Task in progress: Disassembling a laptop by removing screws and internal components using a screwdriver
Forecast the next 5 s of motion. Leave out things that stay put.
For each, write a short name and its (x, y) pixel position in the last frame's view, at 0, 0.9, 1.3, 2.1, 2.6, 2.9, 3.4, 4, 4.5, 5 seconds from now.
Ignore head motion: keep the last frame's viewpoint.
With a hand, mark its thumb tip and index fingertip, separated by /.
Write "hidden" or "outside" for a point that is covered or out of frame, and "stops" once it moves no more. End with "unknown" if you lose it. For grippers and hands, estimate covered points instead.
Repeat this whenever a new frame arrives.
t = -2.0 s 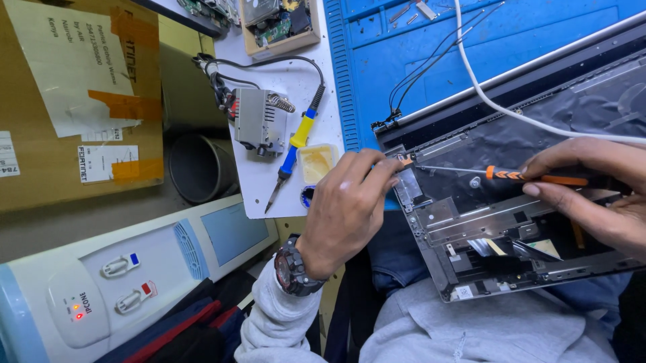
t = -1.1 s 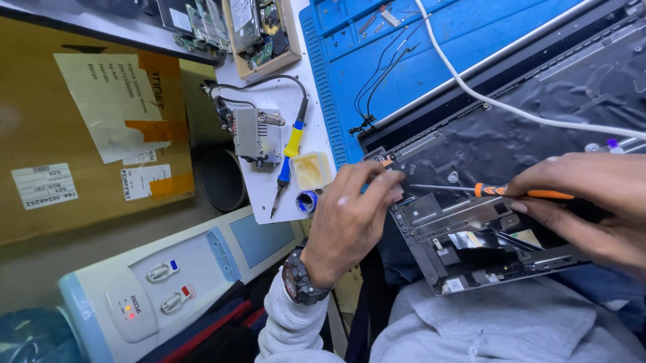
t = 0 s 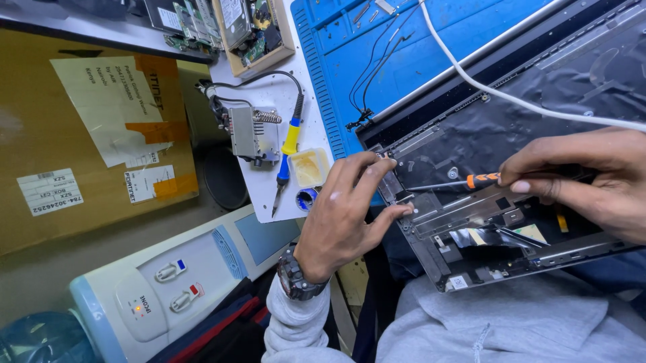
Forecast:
orange and black screwdriver: (485, 180) (504, 157) (501, 154) (497, 152) (499, 152) (498, 152) (506, 149) (514, 148) (514, 146) (525, 140)
piece of silver foil tape: (392, 185) (392, 185) (392, 185) (392, 185) (387, 182) (388, 177) (385, 175) (382, 176) (371, 166) (359, 156)
left hand: (413, 208)/(392, 163) (383, 178)/(369, 152) (403, 194)/(403, 185) (387, 190)/(418, 176) (398, 192)/(395, 192) (395, 190)/(389, 190) (374, 190)/(374, 194) (385, 187)/(372, 185) (353, 177)/(363, 169) (347, 160)/(343, 163)
right hand: (511, 186)/(506, 189) (531, 160)/(522, 157) (531, 156)/(519, 153) (529, 154)/(514, 149) (527, 155)/(515, 149) (529, 155)/(514, 149) (542, 153)/(527, 144) (550, 148)/(539, 138) (547, 146)/(537, 138) (563, 138)/(548, 132)

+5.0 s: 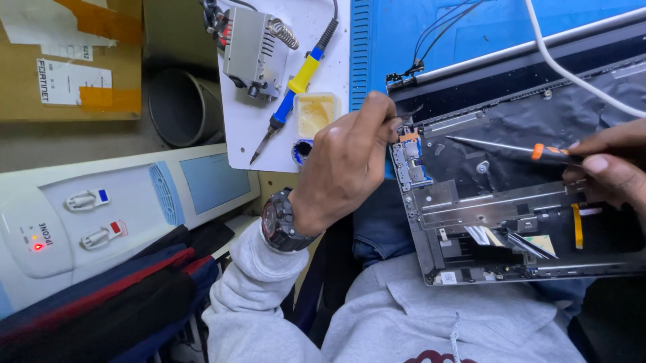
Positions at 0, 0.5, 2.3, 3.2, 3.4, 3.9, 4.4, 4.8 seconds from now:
orange and black screwdriver: (548, 153) (555, 150) (386, 164) (365, 171) (377, 179) hidden hidden hidden
piece of silver foil tape: (393, 121) (382, 107) (374, 112) stops
left hand: (392, 123)/(389, 125) (358, 114)/(371, 99) (375, 159)/(379, 165) (379, 162)/(383, 171) (369, 167)/(389, 166) (380, 194)/(407, 184) (397, 196)/(403, 174) (369, 217)/(388, 199)
right hand: (591, 161)/(572, 151) (598, 162)/(583, 147) (402, 171)/(399, 153) (372, 175)/(372, 163) (367, 195)/(399, 181) (349, 210)/(398, 213) (393, 192)/(410, 203) (394, 211)/(397, 212)

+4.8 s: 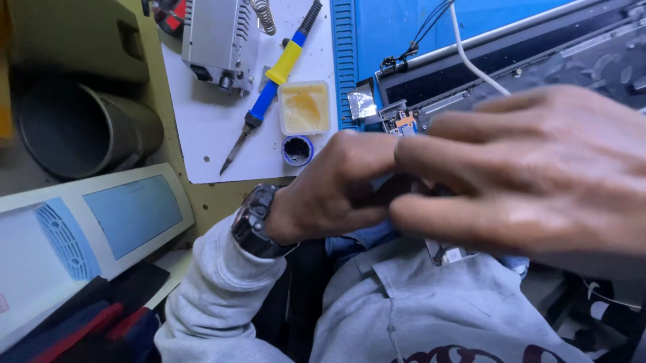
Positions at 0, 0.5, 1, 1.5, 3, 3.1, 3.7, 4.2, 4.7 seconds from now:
orange and black screwdriver: hidden hidden hidden hidden (537, 186) (549, 185) (613, 208) (544, 197) (533, 178)
left hand: (410, 202)/(425, 180) (406, 172)/(394, 171) (409, 160)/(395, 171) (422, 164)/(413, 152) (369, 93)/(385, 83) (370, 66)/(385, 42) outside (449, 175)/(430, 121) (431, 184)/(417, 134)
right hand: (441, 189)/(445, 190) (413, 180)/(408, 171) (416, 194)/(391, 180) (453, 173)/(408, 163) (571, 216)/(571, 180) (583, 214)/(593, 179) (628, 233)/(631, 203) (581, 211)/(579, 186) (571, 197)/(559, 189)

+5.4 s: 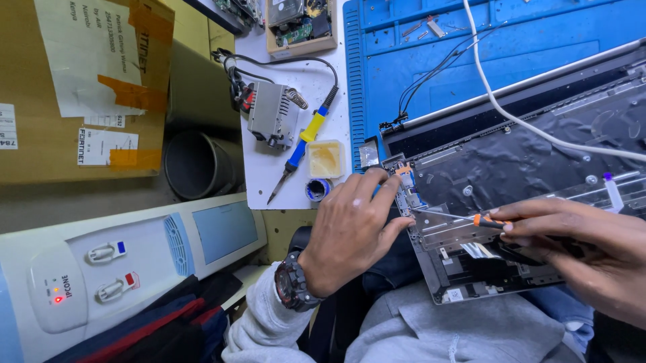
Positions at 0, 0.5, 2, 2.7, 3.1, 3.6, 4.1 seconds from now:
orange and black screwdriver: (489, 221) (484, 222) (545, 210) (502, 203) stops
small perforated metal bracket: (404, 202) (404, 201) (376, 79) stops
left hand: (414, 222)/(398, 180) (411, 220)/(398, 181) (394, 150)/(397, 94) (414, 223)/(408, 167) (418, 220)/(409, 152) (416, 215)/(412, 153) (421, 211)/(423, 156)
right hand: (523, 242)/(504, 236) (519, 248)/(499, 244) (572, 231)/(557, 224) (543, 206)/(532, 200) (533, 211)/(521, 206) (538, 209)/(527, 204) (535, 207)/(517, 200)

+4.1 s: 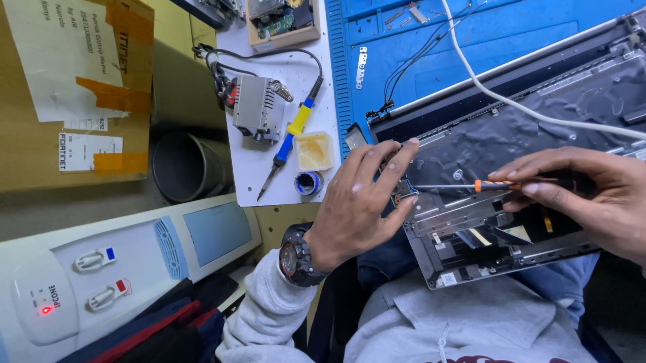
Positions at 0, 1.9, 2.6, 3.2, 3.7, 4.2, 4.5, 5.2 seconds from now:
orange and black screwdriver: (491, 186) (546, 243) (454, 199) (452, 201) (454, 203) (453, 201) (453, 200) (455, 195)
left hand: (415, 197)/(415, 140) (416, 211)/(399, 157) (404, 166)/(407, 166) (414, 172)/(418, 170) (402, 169)/(413, 163) (411, 172)/(414, 172) (412, 177)/(418, 169) (394, 169)/(406, 163)
right hand: (527, 187)/(510, 180) (538, 260)/(498, 226) (466, 204)/(438, 197) (465, 211)/(441, 199) (470, 218)/(439, 198) (469, 213)/(437, 197) (470, 213)/(438, 198) (454, 206)/(429, 190)

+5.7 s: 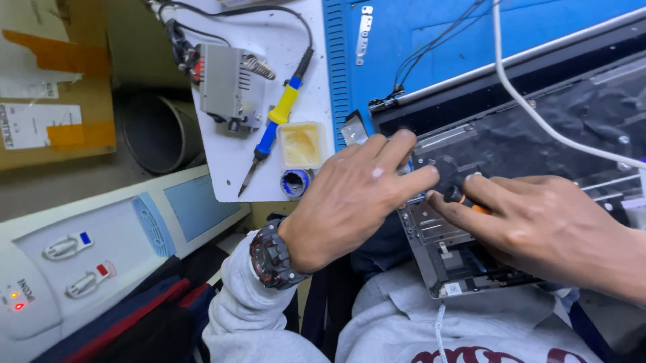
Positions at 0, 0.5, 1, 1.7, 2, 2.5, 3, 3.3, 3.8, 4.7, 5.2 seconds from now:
orange and black screwdriver: (465, 202) (471, 199) (471, 196) (470, 196) (471, 190) (442, 166) (440, 164) (441, 166) (446, 167) (455, 182) (450, 181)
left hand: (409, 184)/(414, 179) (394, 175)/(414, 168) (402, 182)/(405, 180) (394, 180)/(410, 169) (408, 202)/(405, 162) (386, 173)/(392, 145) (388, 176)/(396, 143) (403, 196)/(400, 146) (404, 193)/(405, 147) (411, 200)/(420, 143) (409, 199)/(419, 142)
right hand: (489, 214)/(441, 198) (484, 205)/(438, 196) (481, 206)/(440, 195) (477, 206)/(439, 196) (471, 202)/(437, 191) (437, 180)/(424, 173) (431, 176)/(431, 178) (427, 177)/(435, 182) (434, 180)/(430, 174) (442, 194)/(438, 184) (437, 197)/(436, 188)

